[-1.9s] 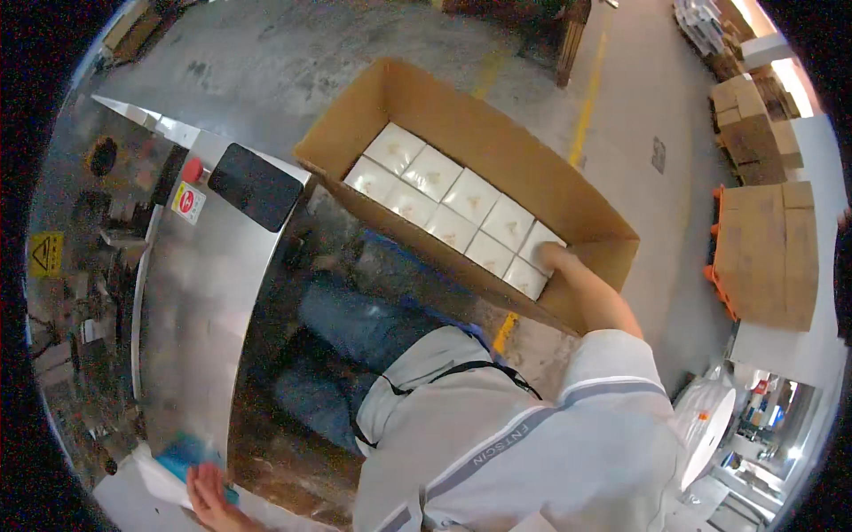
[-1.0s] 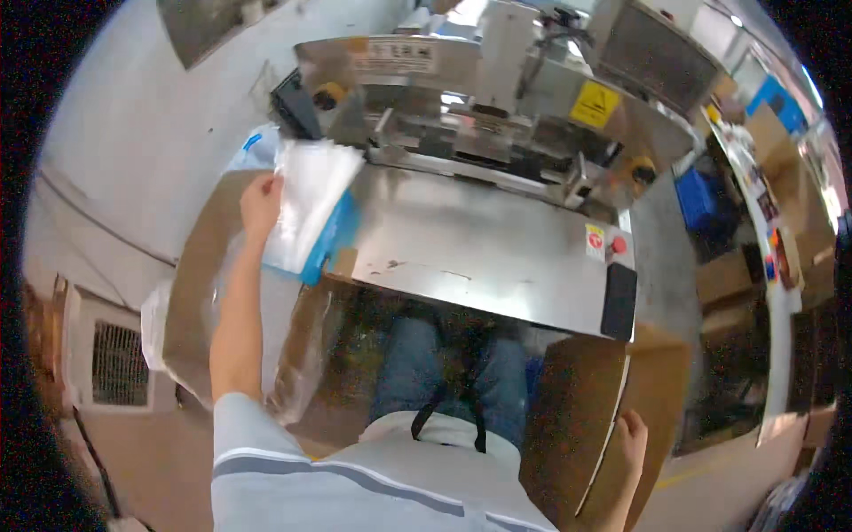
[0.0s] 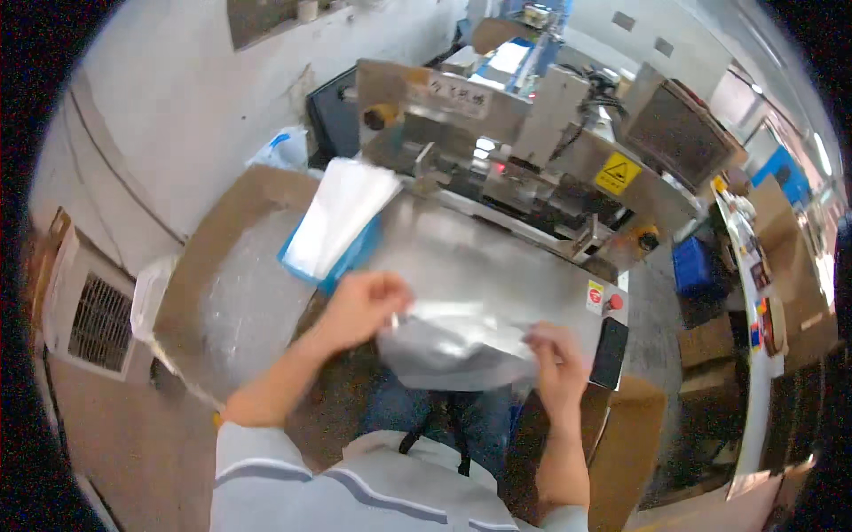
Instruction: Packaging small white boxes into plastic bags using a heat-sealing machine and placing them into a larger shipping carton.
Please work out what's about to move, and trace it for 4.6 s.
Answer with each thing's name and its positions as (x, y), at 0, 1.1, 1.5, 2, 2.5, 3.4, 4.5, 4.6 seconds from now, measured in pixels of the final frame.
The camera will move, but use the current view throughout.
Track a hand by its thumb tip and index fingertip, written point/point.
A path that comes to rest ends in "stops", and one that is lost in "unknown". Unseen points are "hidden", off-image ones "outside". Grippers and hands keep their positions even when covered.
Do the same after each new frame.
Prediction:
clear plastic bag: (455, 346) (503, 371) (493, 368) (499, 372) (479, 342) (482, 237) (491, 233) (493, 234)
left hand: (408, 293)/(407, 292) (500, 385)/(508, 354) (491, 364)/(497, 344) (484, 372)/(479, 364) (460, 327)/(454, 324) (489, 193)/(486, 186) (491, 301)/(472, 262) (492, 300)/(471, 260)
right hand: (543, 339)/(536, 336) (518, 376)/(521, 368) (525, 375)/(533, 372) (517, 385)/(523, 380) (521, 355)/(521, 354) (505, 233)/(515, 213) (517, 206)/(523, 195) (518, 204)/(524, 194)

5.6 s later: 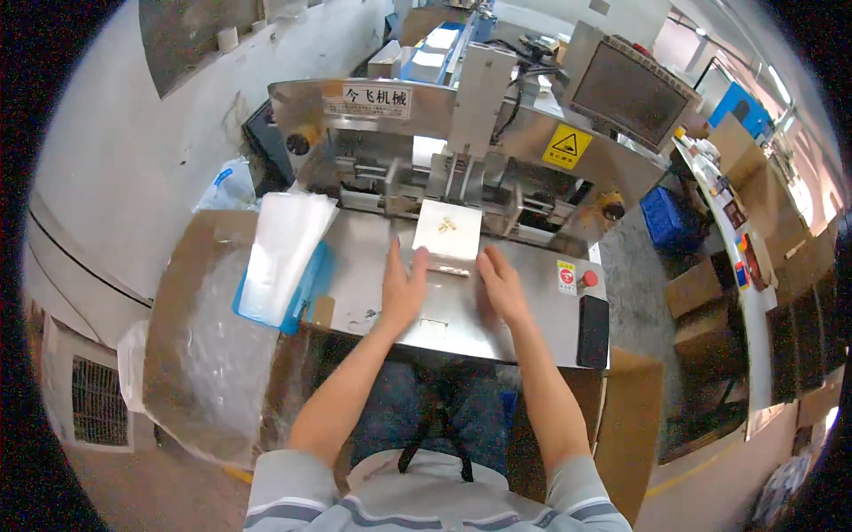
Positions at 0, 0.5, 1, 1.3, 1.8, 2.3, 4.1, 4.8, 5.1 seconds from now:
small white box with gold logo: (447, 235) (444, 254) (480, 367) (622, 420) (562, 519) (536, 519) hidden hidden hidden
clear plastic bag: hidden hidden hidden hidden hidden hidden (297, 248) (473, 399) (478, 395)
left hand: (431, 255)/(399, 242) (423, 232)/(426, 245) (479, 253)/(468, 243) (461, 228)/(446, 228) (366, 238)/(373, 225) (210, 254)/(211, 236) (311, 242)/(316, 237) (466, 381)/(459, 381) (480, 399)/(490, 380)
right hand: (484, 256)/(492, 247) (471, 254)/(478, 245) (503, 382)/(524, 330) (618, 441)/(655, 405) (568, 524)/(581, 512) (536, 526)/(540, 515) (608, 400)/(609, 396) (504, 390)/(509, 386) (487, 403)/(493, 396)

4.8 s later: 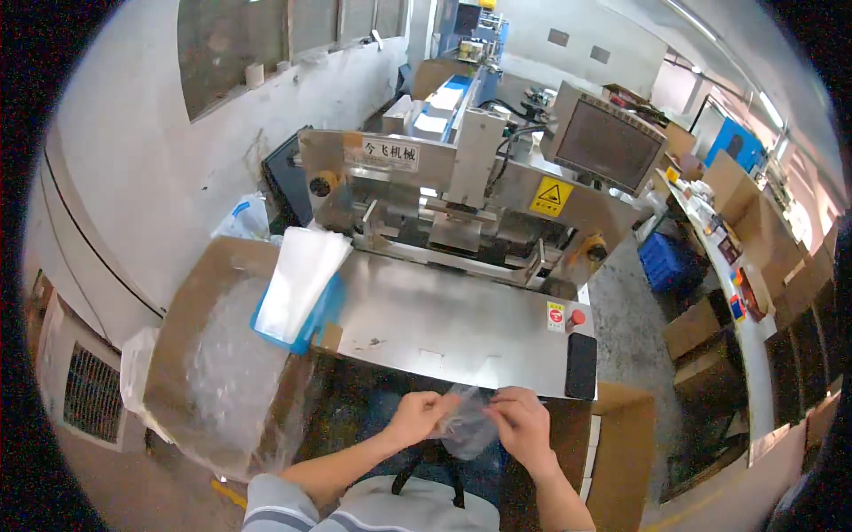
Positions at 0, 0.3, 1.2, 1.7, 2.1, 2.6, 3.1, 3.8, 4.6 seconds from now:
small white box with gold logo: hidden hidden hidden hidden hidden hidden hidden (446, 277) (459, 295)
clear plastic bag: (467, 422) (471, 419) (452, 337) (441, 273) (446, 279) (444, 279) (449, 279) hidden hidden
left hand: (461, 406)/(455, 407) (473, 421)/(483, 404) (435, 314)/(428, 316) (447, 241)/(443, 237) (458, 343)/(445, 316) (461, 347)/(444, 320) (454, 338)/(427, 306) (439, 326)/(410, 298) (447, 291)/(432, 281)
right hand: (495, 412)/(500, 409) (480, 427)/(486, 422) (492, 332)/(492, 331) (485, 254)/(486, 253) (463, 268)/(467, 247) (463, 262)/(473, 249) (473, 246)/(476, 234) (485, 309)/(489, 297) (482, 316)/(487, 306)

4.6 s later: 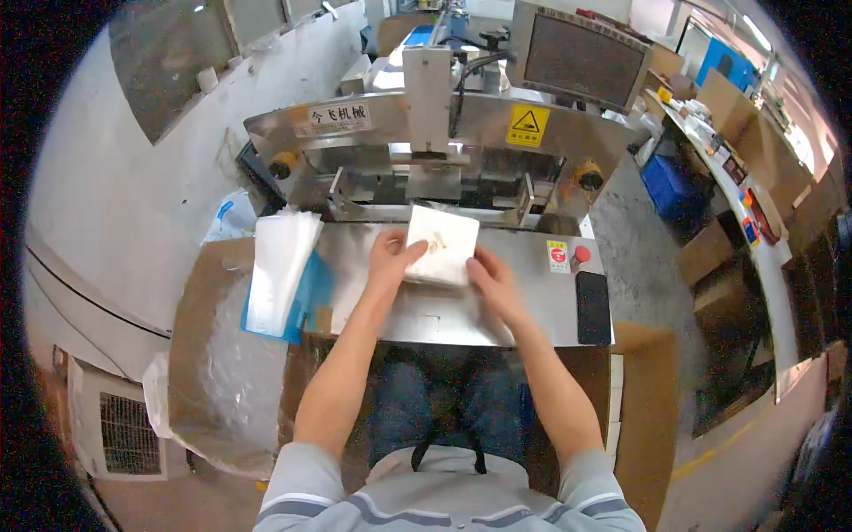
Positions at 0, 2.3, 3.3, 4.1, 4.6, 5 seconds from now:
small white box with gold logo: (441, 246) (603, 350) (623, 365) stops
clear plastic bag: hidden hidden (465, 336) (466, 363) (460, 432) (447, 303)
left hand: (429, 243)/(413, 235) (188, 314)/(181, 303) (428, 349)/(434, 340) (452, 378)/(453, 366) (416, 440)/(426, 435) (422, 276)/(411, 279)
right hand: (472, 264)/(478, 251) (598, 366)/(590, 371) (484, 342)/(496, 298) (486, 378)/(487, 370) (504, 438)/(505, 436) (485, 280)/(488, 278)

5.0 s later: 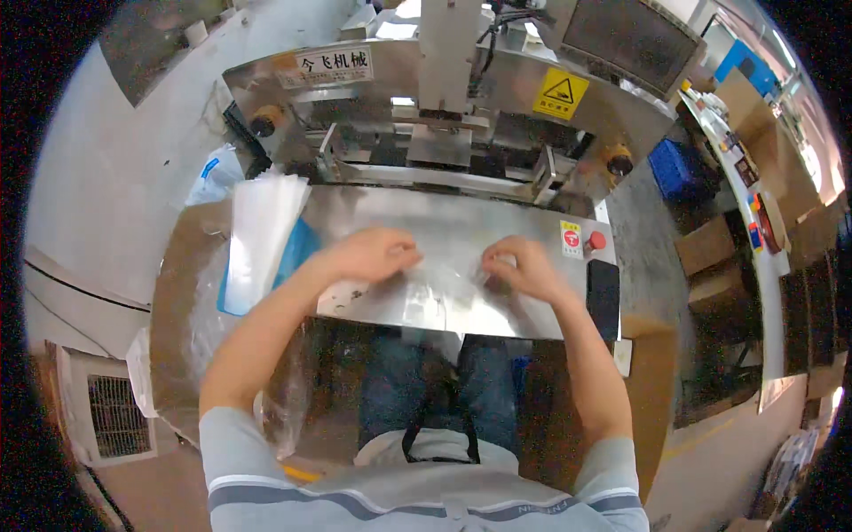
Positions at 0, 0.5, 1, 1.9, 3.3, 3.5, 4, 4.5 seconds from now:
small white box with gold logo: hidden hidden hidden hidden (441, 211) (458, 247) (479, 284) (479, 316)
clear plastic bag: (446, 289) (430, 180) (431, 205) (431, 204) hidden hidden hidden hidden
left hand: (420, 258)/(406, 259) (422, 155)/(416, 153) (453, 293)/(430, 257) (444, 281)/(407, 243) (422, 218)/(415, 203) (428, 254)/(423, 226) (431, 302)/(424, 283) (435, 303)/(439, 280)
right hand: (490, 266)/(493, 264) (468, 162)/(471, 157) (446, 190)/(453, 157) (446, 156)/(456, 139) (468, 215)/(482, 197) (470, 257)/(508, 216) (481, 318)/(527, 270) (548, 324)/(534, 312)

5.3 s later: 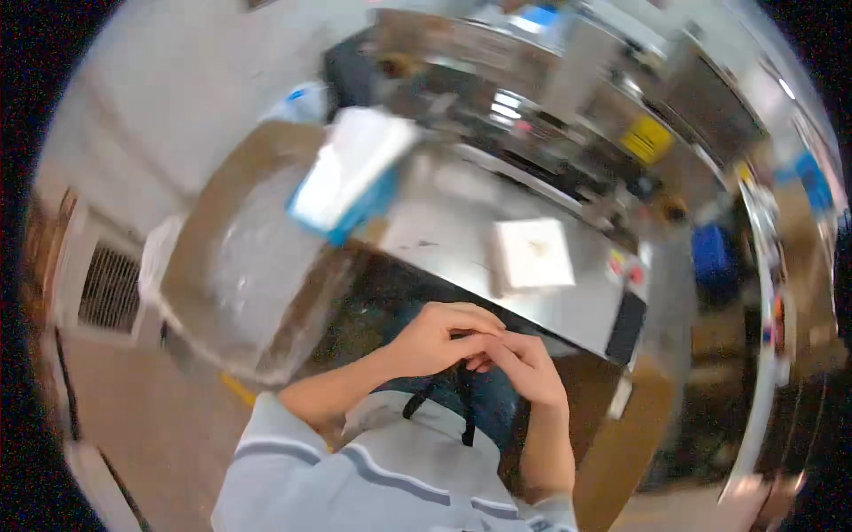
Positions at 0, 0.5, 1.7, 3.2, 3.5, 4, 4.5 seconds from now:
small white box with gold logo: (531, 255) (531, 255) (618, 427) (610, 429) stops
clear plastic bag: hidden hidden hidden (414, 205) (492, 335) (504, 327) (489, 353)
left hand: (489, 341)/(500, 333) (223, 241)/(216, 233) (481, 288)/(482, 279) (443, 225)/(449, 217) (484, 328)/(484, 322) (497, 338)/(506, 324) (460, 341)/(461, 338)
right hand: (491, 349)/(475, 350) (579, 253)/(591, 234) (628, 441)/(622, 441) (600, 331)/(625, 305) (529, 324)/(532, 321) (514, 340)/(520, 336) (527, 380)/(523, 376)

